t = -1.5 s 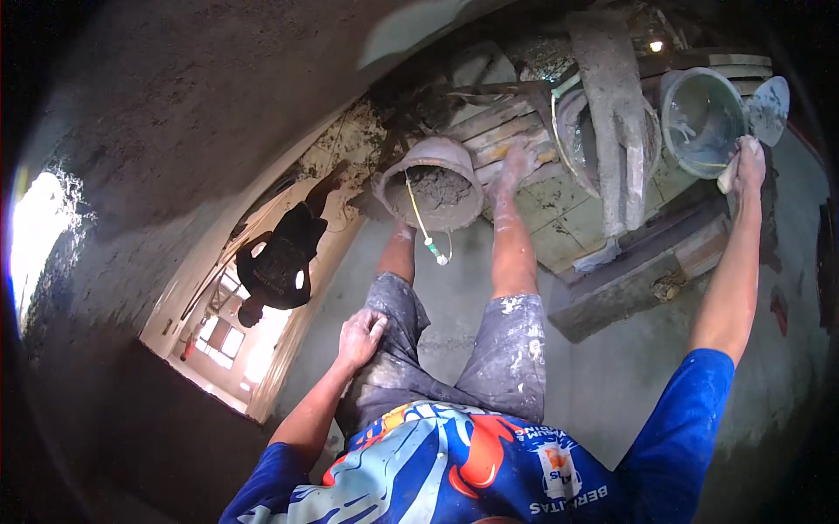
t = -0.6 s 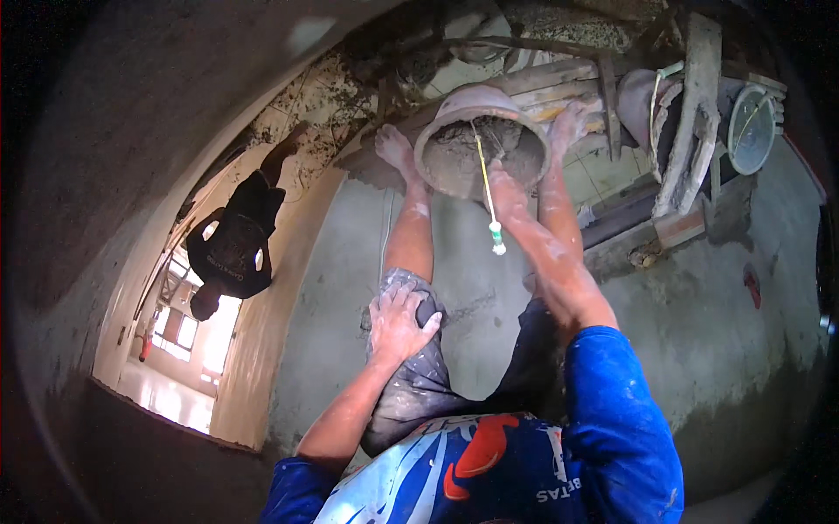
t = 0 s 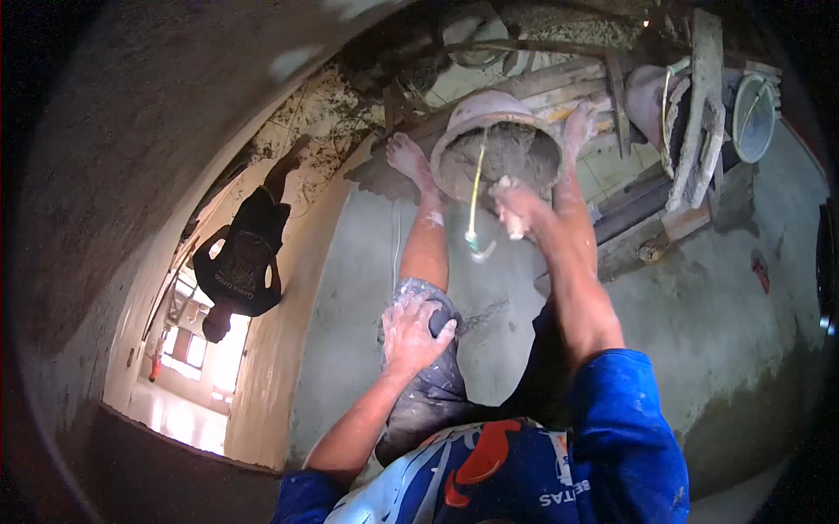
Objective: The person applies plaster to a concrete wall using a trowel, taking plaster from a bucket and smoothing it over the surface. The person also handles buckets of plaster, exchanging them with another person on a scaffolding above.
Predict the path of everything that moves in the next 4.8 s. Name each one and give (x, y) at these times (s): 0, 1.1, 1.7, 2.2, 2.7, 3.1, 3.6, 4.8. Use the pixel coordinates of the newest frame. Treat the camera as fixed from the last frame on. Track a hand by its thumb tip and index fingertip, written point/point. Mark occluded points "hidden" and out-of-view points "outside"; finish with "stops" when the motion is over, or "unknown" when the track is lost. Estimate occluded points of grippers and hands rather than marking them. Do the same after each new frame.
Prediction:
steel trowel with wooden handle: (507, 177) (473, 179) (472, 160) (494, 160) (486, 199) (469, 196) (466, 185) (488, 204)
left hand: (447, 328)/(433, 310) (430, 327)/(418, 310) (432, 329)/(419, 314) (428, 328)/(417, 312) (428, 327)/(416, 312) (433, 329)/(420, 314) (436, 333)/(425, 316) (440, 325)/(423, 297)
right hand: (495, 192)/(496, 195) (452, 187)/(451, 193) (463, 167)/(470, 174) (504, 209)/(508, 187) (508, 230)/(509, 223) (456, 237)/(465, 221) (455, 178)/(462, 190) (494, 229)/(494, 218)

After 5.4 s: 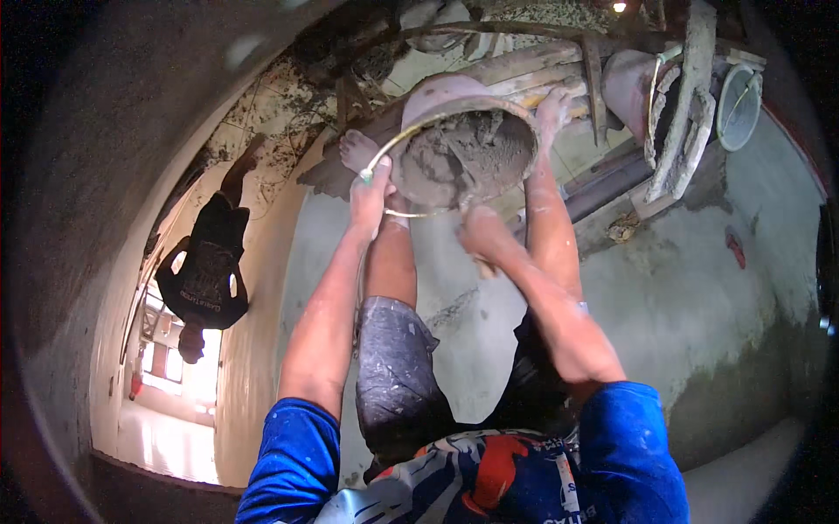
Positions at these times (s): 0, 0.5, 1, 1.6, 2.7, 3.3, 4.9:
steel trowel with wooden handle: (464, 186) (475, 192) (524, 170) (527, 159) (472, 172) (499, 166) hidden
pinkish plaster bucket with green handle grip: (461, 148) (479, 145) (476, 138) (478, 131) (463, 132) (466, 133) (342, 421)
left hand: (385, 162)/(392, 169) (425, 162)/(417, 175) (427, 141)/(404, 147) (465, 114)/(437, 103) (439, 122)/(406, 122) (440, 118)/(409, 115) (311, 335)/(309, 357)
right hand: (470, 227)/(479, 215) (463, 208)/(468, 208) (521, 223)/(521, 207) (510, 207)/(519, 201) (476, 204)/(481, 206) (482, 191)/(495, 183) unknown

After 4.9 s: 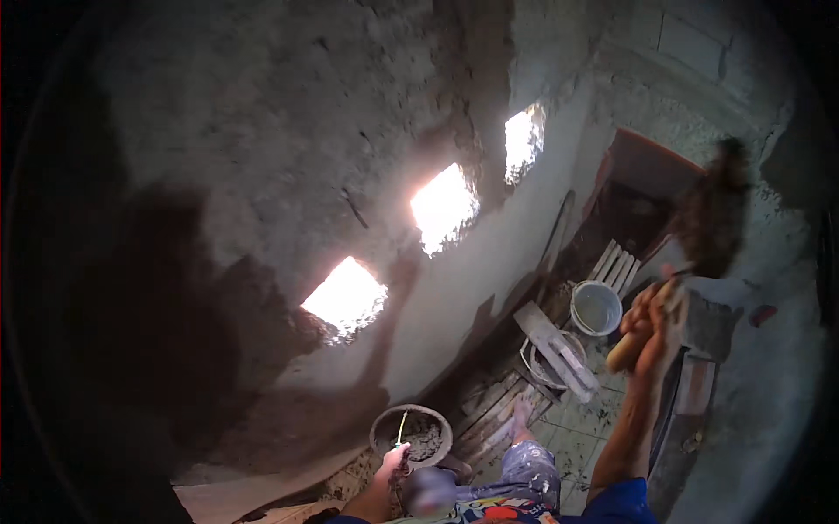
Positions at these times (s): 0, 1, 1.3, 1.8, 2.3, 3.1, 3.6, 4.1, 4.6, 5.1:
steel trowel with wooden handle: (701, 242) (575, 420) (597, 419) (623, 364) (621, 376) (665, 384) (654, 314) (673, 286) (727, 235) (708, 144)
pinkish plaster bucket with green handle grip: (410, 438) (384, 483) (392, 475) (412, 437) (450, 404) (435, 405) (450, 394) (469, 369) (493, 313) hidden
left hand: (407, 445)/(404, 454) (357, 487)/(361, 496) (369, 480)/(372, 491) (394, 452)/(397, 464) (422, 419)/(424, 432) (417, 398)/(418, 411) (431, 386)/(435, 400) (447, 377)/(455, 387) (470, 309)/(484, 311) unknown
right hand: (658, 298)/(661, 271) (563, 448)/(568, 449) (589, 446)/(591, 446) (623, 388)/(625, 385) (620, 406)/(623, 404) (651, 420)/(651, 420) (654, 342)/(656, 341) (681, 304)/(682, 303) (727, 258)/(727, 257) (702, 152)/(704, 148)

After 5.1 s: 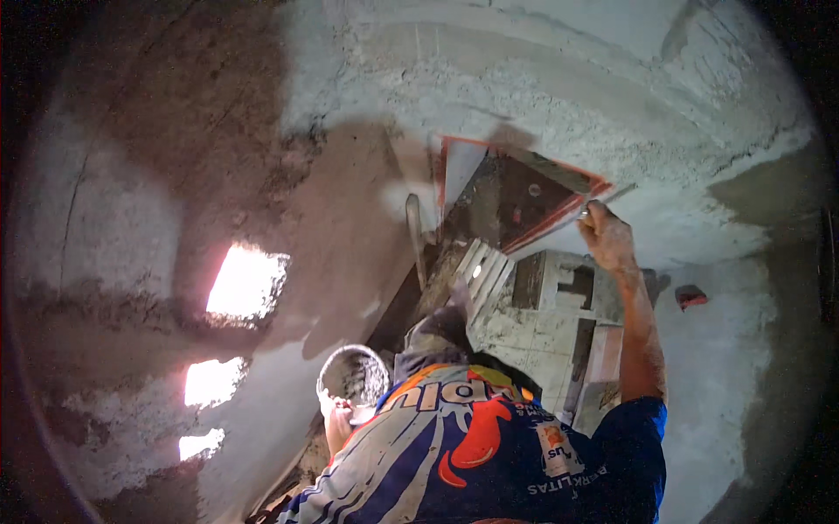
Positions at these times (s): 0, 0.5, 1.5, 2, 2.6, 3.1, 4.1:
steel trowel with wooden handle: (603, 204) (552, 193) (481, 182) (459, 226) (450, 257) (478, 258) (476, 260)
pinkish plaster bucket with green handle grip: hidden hidden (435, 298) (453, 284) (463, 283) stops
right hand: (583, 222)/(591, 211) (522, 145)/(525, 136) (490, 194)/(487, 184) (485, 234)/(488, 231) (472, 258)/(467, 253) (495, 254)/(493, 247) (493, 257)/(491, 251)

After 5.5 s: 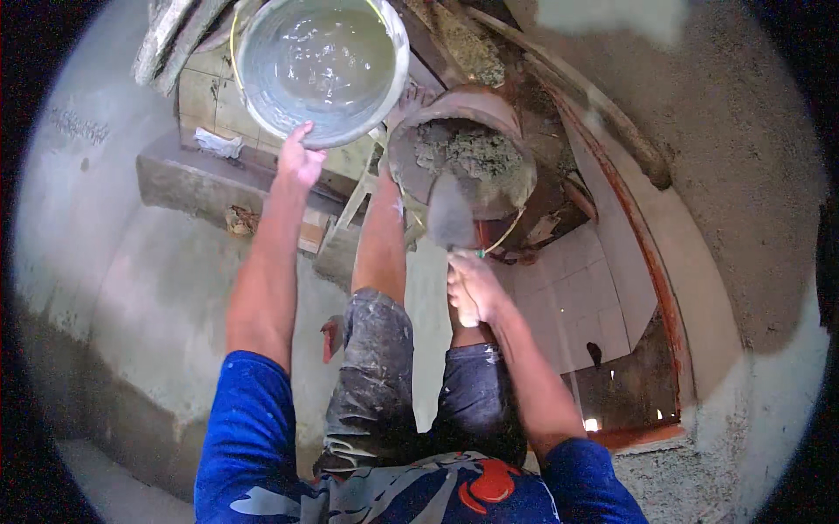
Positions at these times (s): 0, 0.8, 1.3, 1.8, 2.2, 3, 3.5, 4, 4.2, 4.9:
steel trowel with wooden handle: (452, 229) (495, 173) (572, 198) (492, 437) (522, 460) (508, 515) (530, 481) outside outside hidden
pinkish plaster bucket with green handle grip: (463, 157) (476, 148) (504, 167) (469, 501) outside outside outside outside outside outside
left hand: (308, 121)/(307, 115) (415, 159)/(409, 149) (472, 199)/(470, 185) (386, 470)/(376, 446) outside outside outside outside outside outside/(288, 514)
right hand: (452, 249)/(451, 254) (484, 203)/(491, 194) (576, 249)/(586, 242) (523, 452)/(527, 436) (544, 483)/(560, 451) (514, 516)/(531, 495) (563, 489)/(580, 472) outside/(567, 508) outside unknown

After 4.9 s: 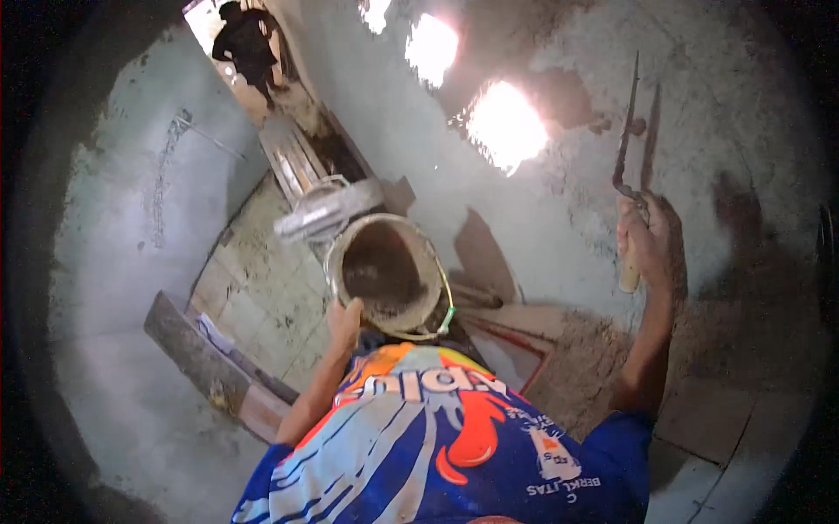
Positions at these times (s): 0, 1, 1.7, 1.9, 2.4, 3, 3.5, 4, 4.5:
steel trowel with wooden handle: (623, 170) (409, 298) (477, 274) (460, 279) (416, 309) (541, 139) (465, 265) (412, 311) (627, 151)
pinkish plaster bucket with green handle grip: (385, 274) (389, 284) (411, 284) (422, 292) (408, 283) (381, 275) (408, 282) (403, 280) (383, 275)
left hand: (356, 302)/(353, 292) (357, 317)/(354, 302) (384, 309)/(383, 302) (392, 315)/(392, 306) (377, 317)/(376, 302) (356, 307)/(353, 296) (387, 308)/(383, 303) (375, 316)/(376, 307) (363, 304)/(362, 298)
right hand: (613, 203)/(609, 196) (443, 326)/(452, 319) (509, 297)/(512, 291) (466, 296)/(473, 297) (439, 333)/(446, 325) (549, 160)/(545, 160) (485, 280)/(488, 275) (435, 322)/(443, 318) (614, 176)/(619, 172)

